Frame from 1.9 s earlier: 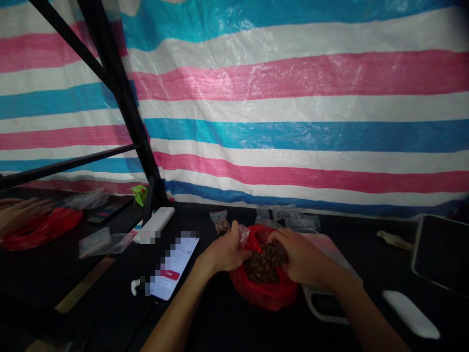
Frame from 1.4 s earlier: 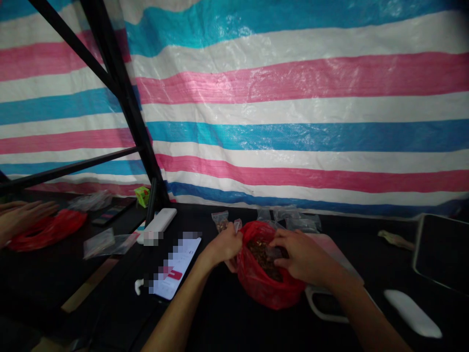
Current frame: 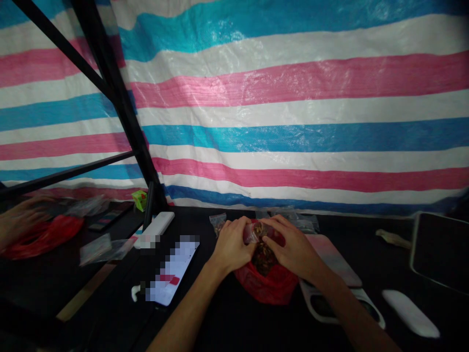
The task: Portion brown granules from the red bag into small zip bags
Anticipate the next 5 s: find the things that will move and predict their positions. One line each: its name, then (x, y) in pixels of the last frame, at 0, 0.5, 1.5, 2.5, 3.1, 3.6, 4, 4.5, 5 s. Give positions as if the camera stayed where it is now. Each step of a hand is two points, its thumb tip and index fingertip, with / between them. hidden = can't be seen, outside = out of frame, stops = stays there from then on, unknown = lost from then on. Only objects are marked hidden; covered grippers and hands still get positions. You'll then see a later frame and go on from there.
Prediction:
red plastic bag of brown granules: (265, 270) (265, 270) (263, 269) (263, 267) (263, 267) (263, 267) (262, 263) (263, 260) (262, 258)
small clear zip bag: (249, 235) (253, 239) (239, 237) (234, 221) (250, 235) (247, 232) (227, 249) (231, 245) (232, 243)
small clear scoop cup: (267, 231) (262, 238) (267, 256) (268, 241) (258, 230) (258, 226) (265, 253) (258, 253) (262, 251)
left hand: (253, 239)/(253, 230) (260, 244)/(257, 235) (250, 242)/(238, 239) (241, 219)/(238, 219) (264, 236)/(260, 228) (259, 235)/(250, 232) (247, 259)/(236, 261) (244, 251)/(243, 251) (247, 234)/(240, 232)
right hand: (266, 236)/(258, 223) (267, 239)/(252, 232) (278, 262)/(263, 253) (262, 249)/(259, 236) (270, 235)/(252, 222) (268, 231)/(258, 219) (276, 257)/(262, 252) (265, 258)/(258, 252) (264, 257)/(254, 248)

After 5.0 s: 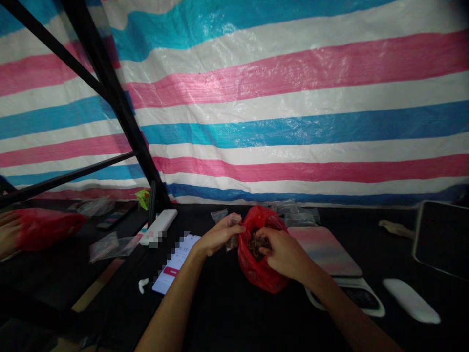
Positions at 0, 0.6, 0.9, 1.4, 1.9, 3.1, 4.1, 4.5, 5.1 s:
small clear zip bag: (232, 238) (247, 228) (250, 230) (236, 227) (235, 245) (236, 243) (241, 224) (250, 230) (251, 231)
small clear scoop cup: (262, 244) (260, 223) (257, 226) (268, 240) (268, 244) (265, 242) (266, 222) (258, 228) (259, 229)
left hand: (247, 229)/(240, 226) (259, 231)/(254, 230) (262, 234)/(257, 228) (248, 228)/(241, 231) (244, 240)/(243, 242) (250, 238)/(249, 231) (256, 224)/(248, 224) (263, 235)/(256, 230) (263, 236)/(257, 233)
right hand: (265, 250)/(255, 242) (263, 229)/(256, 218) (266, 228)/(250, 217) (278, 245)/(262, 240) (277, 252)/(263, 246) (271, 249)/(259, 241) (267, 228)/(262, 218) (263, 233)/(251, 219) (261, 234)/(251, 224)

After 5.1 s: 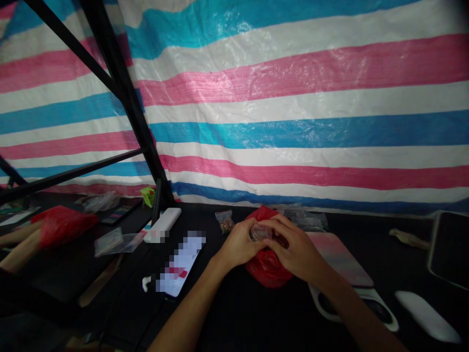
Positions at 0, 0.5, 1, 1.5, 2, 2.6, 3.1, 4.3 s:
small clear zip bag: (256, 234) (257, 230) (257, 234) (257, 236) (256, 236) (257, 235) (253, 225) (268, 229)
small clear scoop cup: (265, 232) (272, 226) (276, 237) (279, 239) (277, 244) (276, 240) (277, 235) hidden
left hand: (270, 239)/(263, 237) (271, 238)/(262, 231) (252, 237)/(260, 234) (252, 238)/(256, 234) (251, 239)/(256, 233) (254, 240)/(257, 231) (266, 226)/(256, 219) (265, 218)/(265, 216)
right hand: (267, 237)/(258, 227) (276, 234)/(268, 222) (287, 244)/(267, 229) (286, 242)/(273, 239) (282, 248)/(263, 241) (284, 240)/(269, 237) (268, 239)/(264, 231) (274, 218)/(272, 219)

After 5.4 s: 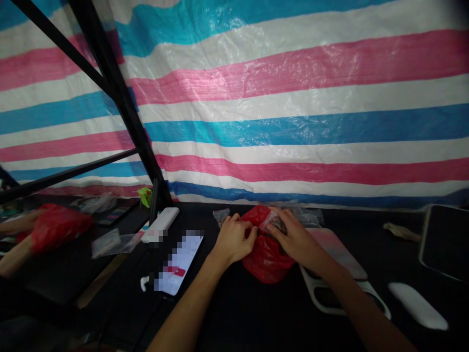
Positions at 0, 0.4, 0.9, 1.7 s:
small clear zip bag: (273, 222) (273, 226) (271, 230) (270, 232)
left hand: (256, 228)/(253, 239) (257, 233)/(252, 240) (253, 233)/(250, 240) (245, 235)/(245, 236)
right hand: (270, 224)/(266, 208) (278, 236)/(268, 217) (271, 235)/(269, 234) (269, 235)/(268, 232)

